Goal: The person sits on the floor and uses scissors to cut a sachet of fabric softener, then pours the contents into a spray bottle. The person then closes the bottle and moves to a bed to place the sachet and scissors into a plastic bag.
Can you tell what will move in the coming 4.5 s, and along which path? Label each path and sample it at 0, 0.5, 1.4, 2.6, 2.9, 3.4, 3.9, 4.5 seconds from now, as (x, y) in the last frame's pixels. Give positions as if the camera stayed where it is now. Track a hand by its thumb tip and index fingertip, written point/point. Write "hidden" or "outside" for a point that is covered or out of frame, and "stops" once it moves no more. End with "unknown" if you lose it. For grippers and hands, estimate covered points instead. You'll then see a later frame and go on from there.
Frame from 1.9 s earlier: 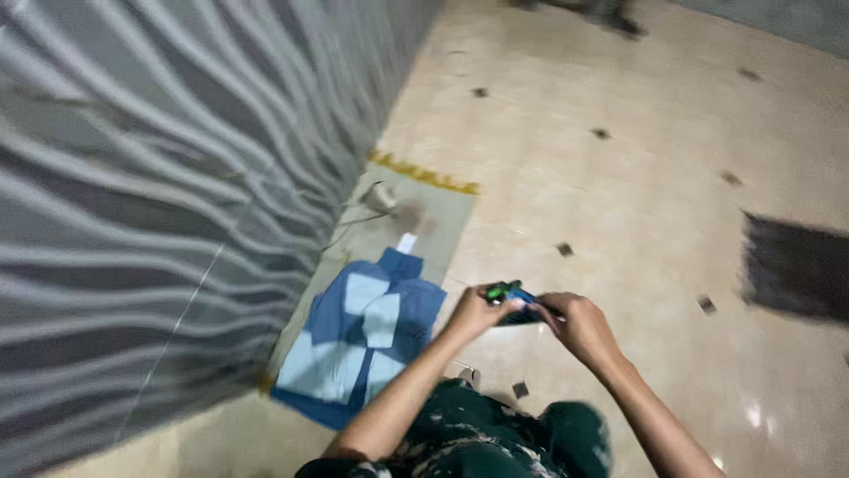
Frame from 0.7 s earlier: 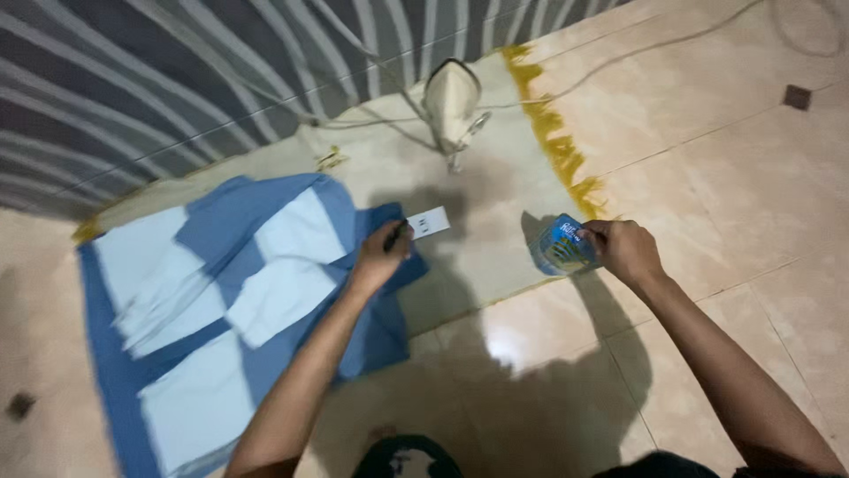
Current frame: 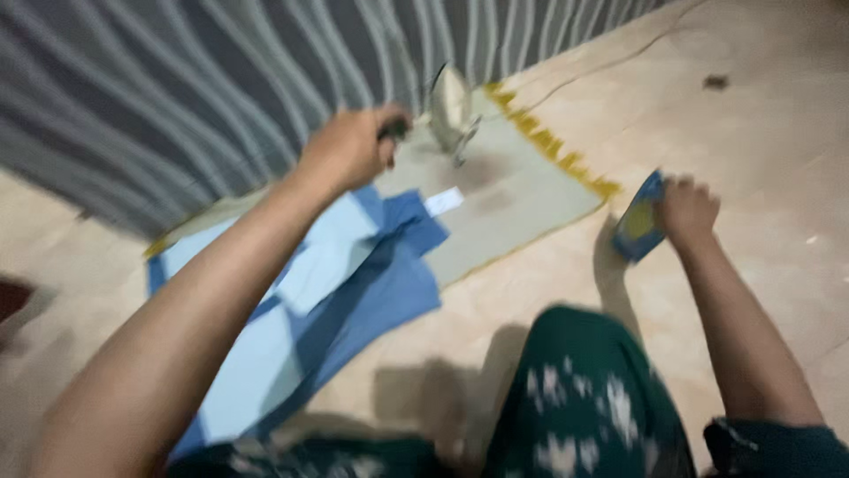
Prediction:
green and black scissors: (394, 129) (381, 185) (395, 202) (365, 227) (375, 204) (380, 227) (391, 231) (395, 231)
blue fabric softener sachet: (642, 220) (620, 226) stops
white clothing tag: (444, 200) (444, 200) (428, 189) (421, 208) (433, 217) (400, 217) (442, 215) (438, 212)
left hand: (392, 142)/(405, 124) (379, 184)/(383, 174) (402, 211)/(386, 205) (368, 232)/(374, 238) (380, 204)/(387, 217) (382, 226)/(386, 246) (395, 227)/(393, 250) (402, 225)/(395, 241)
right hand: (656, 200)/(665, 181) (500, 177)/(509, 154) (423, 188)/(428, 184) (421, 204)/(423, 206) (431, 207)/(437, 203) (404, 207)/(401, 206) stops

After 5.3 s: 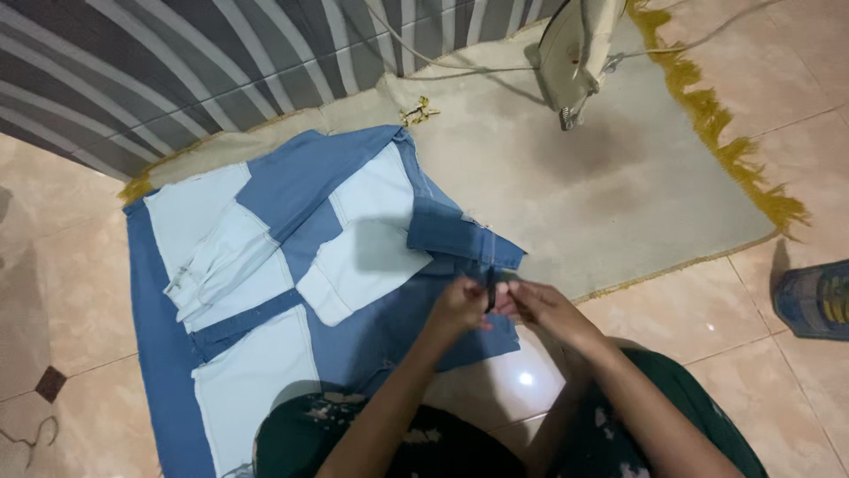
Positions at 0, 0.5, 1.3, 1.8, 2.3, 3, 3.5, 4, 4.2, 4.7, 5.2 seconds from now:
green and black scissors: (491, 285) (499, 290) (540, 247) (500, 256) (485, 243) (480, 233) (475, 232) (475, 229) (478, 230) (557, 225) (605, 223)
left hand: (494, 292)/(485, 293) (497, 296)/(491, 293) (472, 216)/(474, 221) (472, 217)/(477, 206) (471, 208)/(466, 208) (465, 207)/(462, 209) (462, 212)/(460, 212) (463, 217)/(463, 218) (466, 218)/(466, 218) (462, 205)/(460, 205) (464, 222)/(455, 203)
right hand: (516, 286)/(499, 300) (512, 311)/(506, 299) (535, 270)/(522, 272) (509, 265)/(499, 285) (490, 247)/(483, 269) (484, 234)/(477, 260) (475, 236)/(475, 259) (480, 229)/(480, 254) (481, 233)/(481, 256) (556, 227)/(560, 240) (604, 225)/(604, 209)

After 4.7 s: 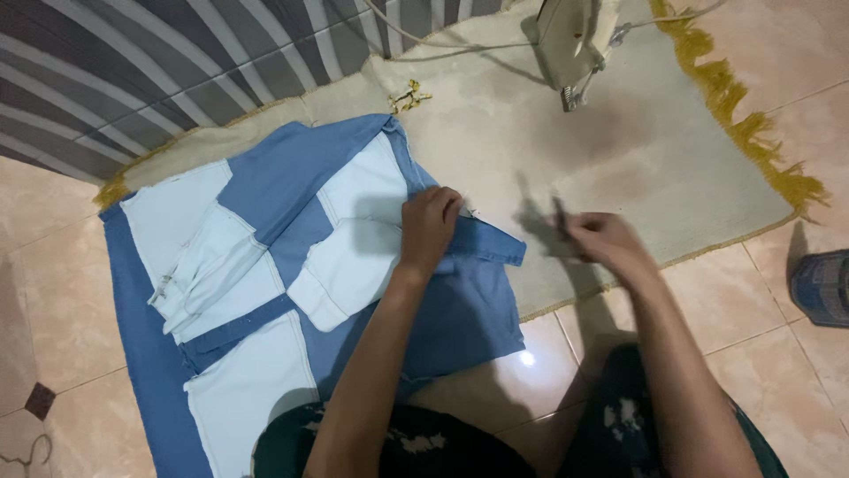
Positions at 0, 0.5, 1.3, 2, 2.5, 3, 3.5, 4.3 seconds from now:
green and black scissors: (561, 216) (611, 212) (616, 217) stops
blue fabric softener sachet: (821, 287) (821, 287) (821, 287) (821, 287) (821, 287) (821, 287) (821, 287) (806, 327)
white clothing tag: hidden hidden (654, 250) (825, 359) (725, 287) (715, 261) stops
left hand: (459, 200)/(456, 200) (461, 218)/(450, 198) (467, 239)/(460, 216) (613, 295)/(620, 284) (608, 271)/(606, 271) (613, 274)/(611, 272) (596, 295)/(595, 292) (619, 299)/(616, 296)
right hand: (560, 220)/(564, 232) (610, 215)/(610, 197) (657, 250)/(644, 249) outside (693, 321)/(702, 296) (698, 291)/(701, 275) outside outside

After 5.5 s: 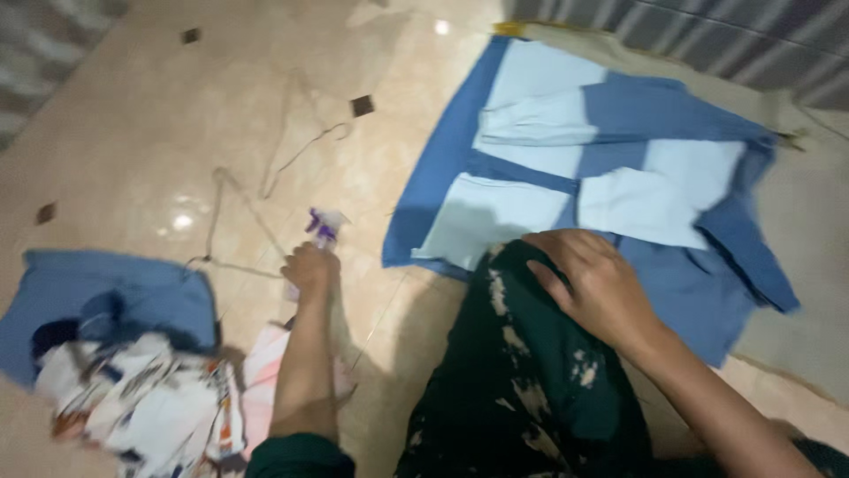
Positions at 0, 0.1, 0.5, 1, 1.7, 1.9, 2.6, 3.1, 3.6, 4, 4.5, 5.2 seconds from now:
clear plastic spray bottle: (318, 266) (334, 249) (646, 261) outside outside outside outside outside outside outside outside outside
white and purple spray head: (325, 224) (339, 195) (743, 168) outside outside outside outside outside outside outside outside outside
left hand: (327, 251)/(313, 248) (344, 231)/(332, 233) (692, 262)/(687, 222) outside outside outside outside outside outside outside outside outside
right hand: (535, 270)/(532, 241) (551, 276)/(552, 253) (688, 218)/(720, 226) outside outside outside outside outside outside outside outside outside

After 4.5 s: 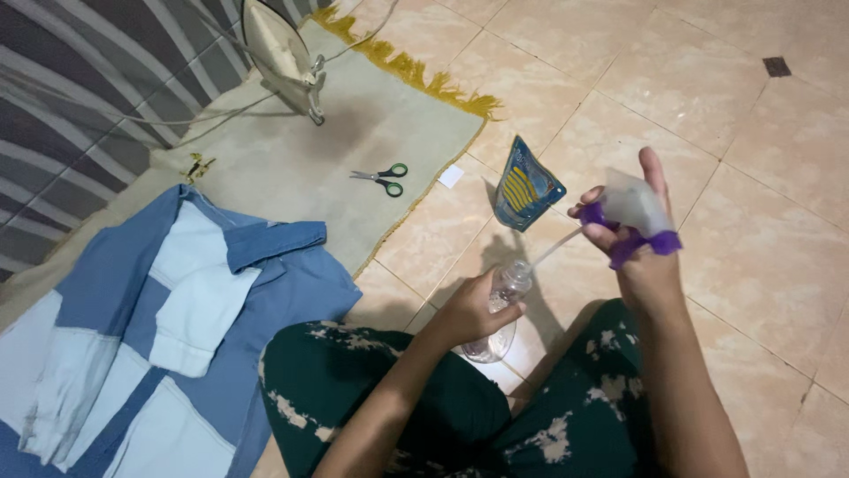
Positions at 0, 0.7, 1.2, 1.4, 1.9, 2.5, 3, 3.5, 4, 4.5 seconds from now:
green and black scissors: (382, 178) (382, 178) (382, 178) (384, 175) (394, 195) (490, 305) (675, 258) (697, 259) (740, 272) (695, 279)
blue fabric softener sachet: (524, 187) (524, 187) (523, 184) (512, 190) (522, 188) (542, 192) (542, 192) (560, 180) (619, 245) (613, 254)
clear plastic spray bottle: (496, 316) (481, 256) (485, 250) (485, 250) (485, 250) (485, 250) (485, 250) (485, 250) hidden hidden
white and purple spray head: (629, 215) (573, 262) stops
left hand: (522, 309)/(514, 280) (505, 266)/(490, 237) (396, 197)/(392, 189) (401, 190)/(397, 167) (398, 194)/(386, 187) (499, 284)/(499, 270) (581, 234)/(522, 175) (549, 172)/(550, 173) (601, 165)/(594, 171) (588, 182)/(584, 189)
right hand: (584, 230)/(646, 153) (587, 267)/(572, 230) (556, 235)/(556, 213) (531, 228)/(542, 189) (541, 189)/(541, 169) (527, 301)/(511, 271) (656, 274)/(647, 270) (675, 275)/(665, 267) (713, 297)/(716, 277) (671, 312)/(676, 282)

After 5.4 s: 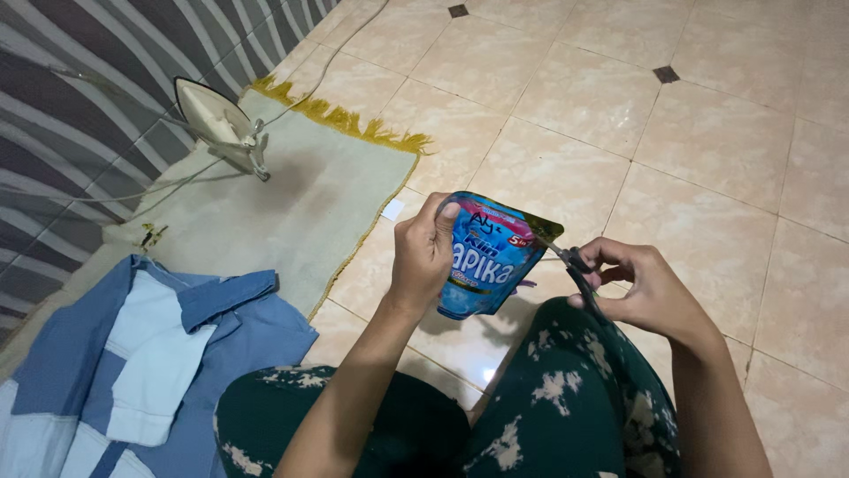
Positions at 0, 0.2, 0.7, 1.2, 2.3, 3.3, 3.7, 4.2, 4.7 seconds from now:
green and black scissors: (570, 263) (571, 263) (577, 267) (573, 270) (572, 267) (535, 202) (479, 194) (462, 182) (446, 190)
blue fabric softener sachet: (491, 256) (492, 257) (495, 256) (500, 258) (502, 256) (469, 198) (427, 199) (412, 185) (400, 202)
left hand: (456, 202)/(464, 205) (457, 202)/(465, 206) (460, 204)/(466, 210) (463, 206)/(471, 212) (468, 205)/(472, 213) (447, 145)/(448, 156) (401, 150)/(405, 161) (384, 147)/(389, 151) (371, 167)/(377, 173)
right hand: (571, 304)/(574, 274) (569, 305)/(571, 275) (573, 307)/(573, 274) (568, 311)/(566, 278) (565, 294)/(574, 280) (529, 221)/(538, 214) (475, 213)/(481, 209) (457, 202)/(463, 194) (445, 213)/(449, 203)

